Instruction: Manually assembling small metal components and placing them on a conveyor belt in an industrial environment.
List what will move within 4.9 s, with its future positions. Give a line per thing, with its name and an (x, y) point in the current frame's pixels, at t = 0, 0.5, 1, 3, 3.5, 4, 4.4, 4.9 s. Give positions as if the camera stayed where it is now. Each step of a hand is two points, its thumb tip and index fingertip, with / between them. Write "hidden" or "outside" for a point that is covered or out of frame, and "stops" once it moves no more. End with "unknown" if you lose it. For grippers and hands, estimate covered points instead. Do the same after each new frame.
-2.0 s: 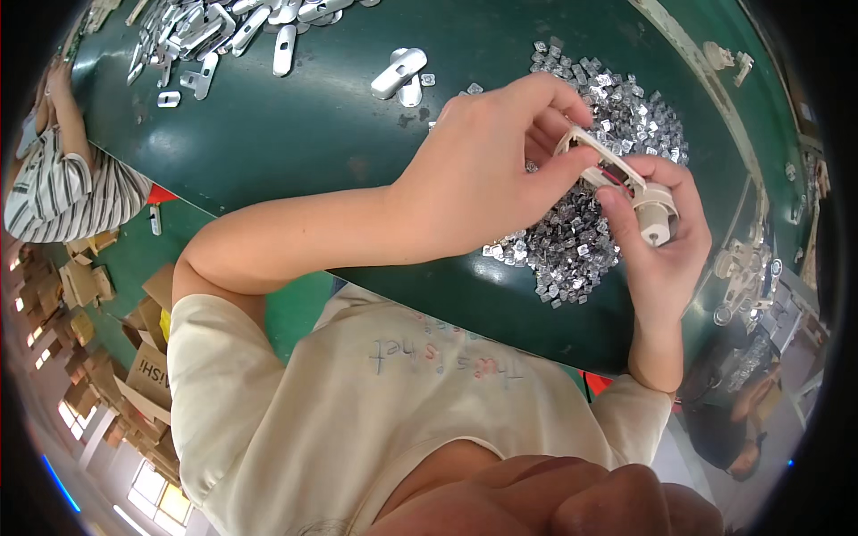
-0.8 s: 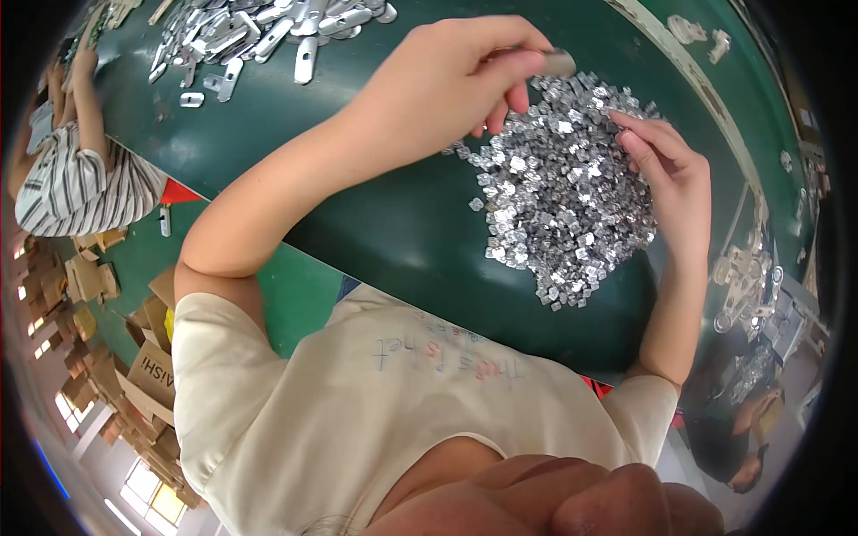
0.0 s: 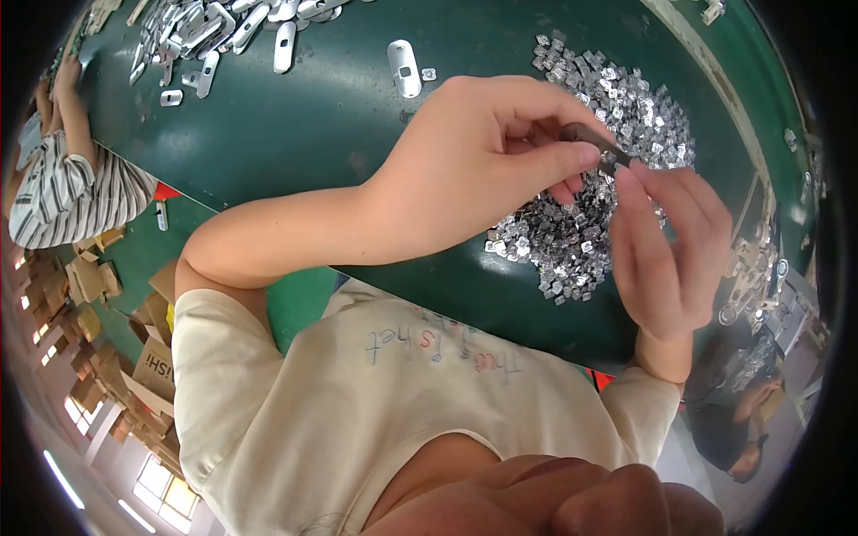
white plastic housing with wires: hidden hidden outside (664, 19) hidden hidden hidden hidden
oblong metal plate: (597, 143) (591, 125) (584, 104) hidden hidden hidden hidden hidden
oblong metal plate: (404, 68) (404, 68) (404, 68) hidden (412, 67) (574, 60) (591, 128) (589, 128)
small square metal clip: (610, 163) (611, 139) hidden hidden hidden hidden hidden hidden
small square metal clip: hidden hidden hidden hidden hidden (644, 117) (620, 136) (643, 145)
left hand: (582, 157)/(597, 135) (585, 149)/(596, 123) (567, 111)/(582, 81) (552, 46)/(523, 11) (393, 68)/(400, 50) (566, 67)/(574, 57) (583, 135)/(580, 120) (579, 138)/(576, 119)
right hand: (627, 210)/(629, 176) (612, 180)/(614, 161) outside (670, 33)/(672, 25) (593, 119)/(598, 91) (656, 130)/(642, 106) (632, 161)/(645, 143) (650, 158)/(653, 113)

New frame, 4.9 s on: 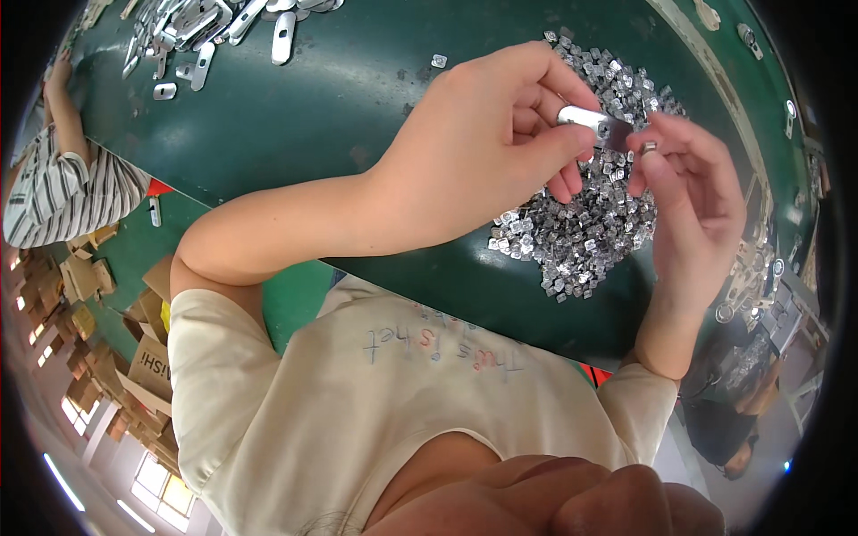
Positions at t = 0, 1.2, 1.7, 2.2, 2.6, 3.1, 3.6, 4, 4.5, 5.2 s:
white plastic housing with wires: hidden hidden hidden (762, 222) (786, 201) (638, 201) (632, 203) (624, 202) outside hidden
oblong metal plate: (597, 129) (591, 107) (568, 94) (593, 130) (614, 155) (588, 156) hidden hidden hidden hidden
left hand: (586, 139)/(583, 120) (580, 135)/(589, 96) (561, 120)/(564, 87) (557, 148)/(566, 108) (577, 163)/(592, 121) (569, 180)/(604, 141) (601, 197)/(606, 165) (584, 177)/(584, 152) (596, 8)/outside (437, 40)/(447, 17)
right hand: (655, 160)/(659, 116) (656, 167)/(687, 121) unknown

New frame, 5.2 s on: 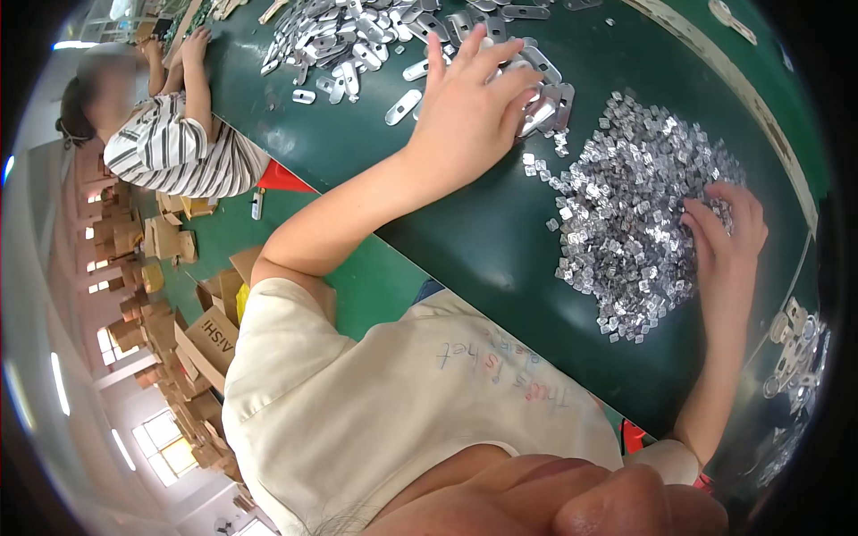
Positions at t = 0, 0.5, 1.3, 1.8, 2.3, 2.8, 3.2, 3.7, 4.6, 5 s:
white plastic housing with wires: hidden hidden hidden hidden hidden hidden outside (713, 18) (698, 237) (687, 236)
oblong metal plate: hidden (512, 141) (660, 208) (646, 243) (649, 201) (643, 181) (639, 172) (624, 167) (648, 187) hidden
bunch of oblong metal plates: (516, 87) (471, 101) stops
small square metal clip: hidden (700, 215) (686, 221) (674, 227) (661, 222) (648, 187) (640, 179) (630, 170) hidden hidden
left hand: (527, 99)/(535, 81) (529, 108)/(529, 90) (639, 222)/(652, 197) (637, 257)/(638, 251) (642, 203)/(639, 199) (630, 194)/(640, 166) (626, 184)/(630, 159) (616, 181)/(616, 152) (631, 211)/(647, 177) (636, 228)/(653, 190)
right hand: (697, 220)/(700, 205) (709, 228)/(709, 209) (711, 238)/(712, 215) (673, 239)/(681, 218) (668, 254)/(667, 230) (667, 220)/(687, 209) unknown

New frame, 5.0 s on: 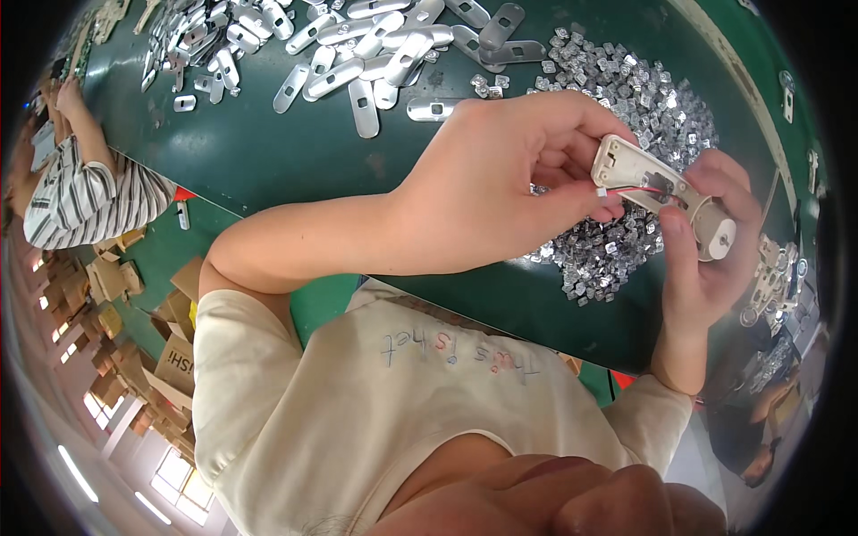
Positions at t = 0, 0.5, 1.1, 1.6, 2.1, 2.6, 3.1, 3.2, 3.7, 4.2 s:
white plastic housing with wires: (664, 194) (644, 190) (642, 55) hidden hidden hidden hidden hidden hidden hidden
oblong metal plate: (501, 25) (501, 25) (501, 25) (505, 7) (608, 99) (629, 161) (621, 153) (609, 134) (609, 101) (636, 130)
small square metal clip: hidden hidden hidden hidden (684, 165) (659, 194) (621, 162) (615, 137) (616, 103) (645, 134)
left hand: (606, 196)/(623, 146) (613, 181)/(609, 153) (593, 91)/(560, 47) (511, 3)/(495, 3) (594, 114)/(599, 86) (607, 170)/(620, 134) (600, 162)/(622, 131) (590, 138)/(610, 113) (588, 125)/(591, 82) (612, 147)/(617, 108)
right hand: (653, 214)/(697, 173) (627, 205)/(668, 161) (641, 66)/(656, 48) (642, 149)/(653, 119) (683, 171)/(675, 135) (663, 210)/(670, 174) (632, 179)/(638, 147) (636, 163)/(636, 110) unknown

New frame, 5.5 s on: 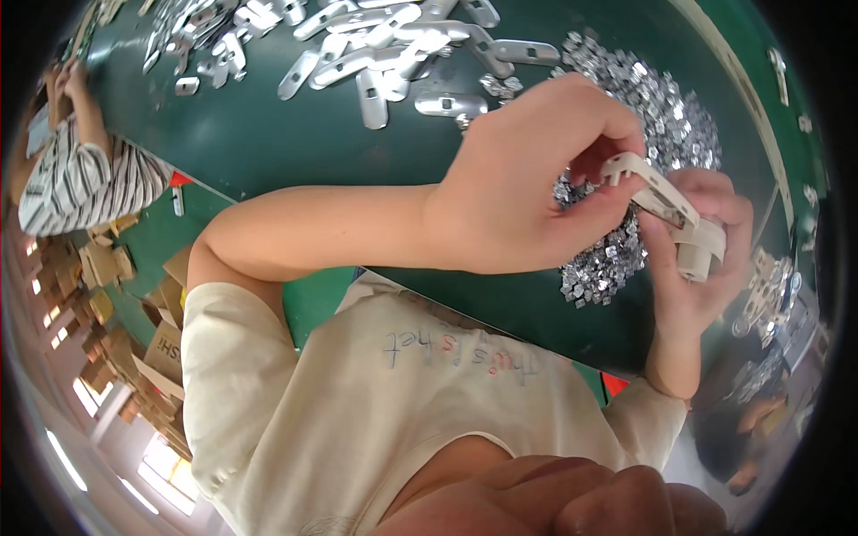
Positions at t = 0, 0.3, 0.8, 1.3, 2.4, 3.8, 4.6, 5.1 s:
white plastic housing with wires: (666, 210) (728, 4) hidden hidden hidden hidden hidden hidden
oblong metal plate: hidden hidden (506, 3) (643, 125) (643, 176) (629, 114) hidden hidden
small square metal clip: hidden hidden hidden (664, 138) (654, 181) (634, 120) hidden hidden
left hand: (627, 184)/(626, 153) outside outside (634, 148)/(643, 112) (630, 199)/(639, 158) (606, 136)/(615, 93) (629, 184)/(651, 133) (641, 194)/(653, 143)
right hand: (634, 221)/(690, 190) outside (671, 159)/(677, 147) (681, 154)/(680, 138) (671, 210)/(686, 194) unknown

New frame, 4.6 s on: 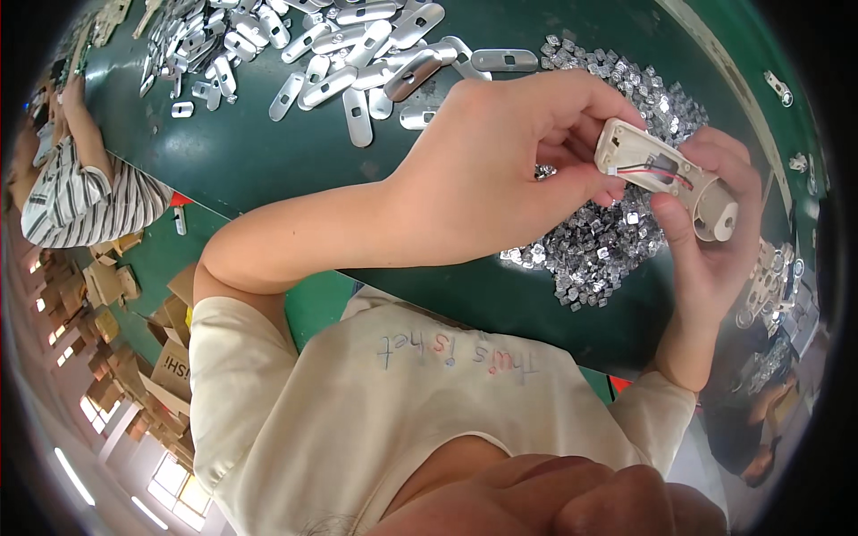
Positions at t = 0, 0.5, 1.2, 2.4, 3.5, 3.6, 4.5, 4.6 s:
oblong metal plate: hidden hidden hidden (587, 120) (621, 165) (624, 170) (607, 133) (608, 139)
small square metal clip: hidden hidden hidden (653, 143) (630, 171) (631, 174) (613, 136) (614, 142)
left hand: (609, 183)/(629, 130) (620, 192)/(630, 141) (604, 160)/(607, 135) (570, 134)/(598, 114) (606, 182)/(612, 150) (603, 183)/(613, 152) (587, 159)/(597, 112) (587, 166)/(596, 117)
right hand: (653, 203)/(688, 150) (655, 201)/(686, 149) (636, 179)/(679, 161) (667, 151)/(671, 137) (658, 204)/(660, 191) (657, 209)/(666, 196) unknown

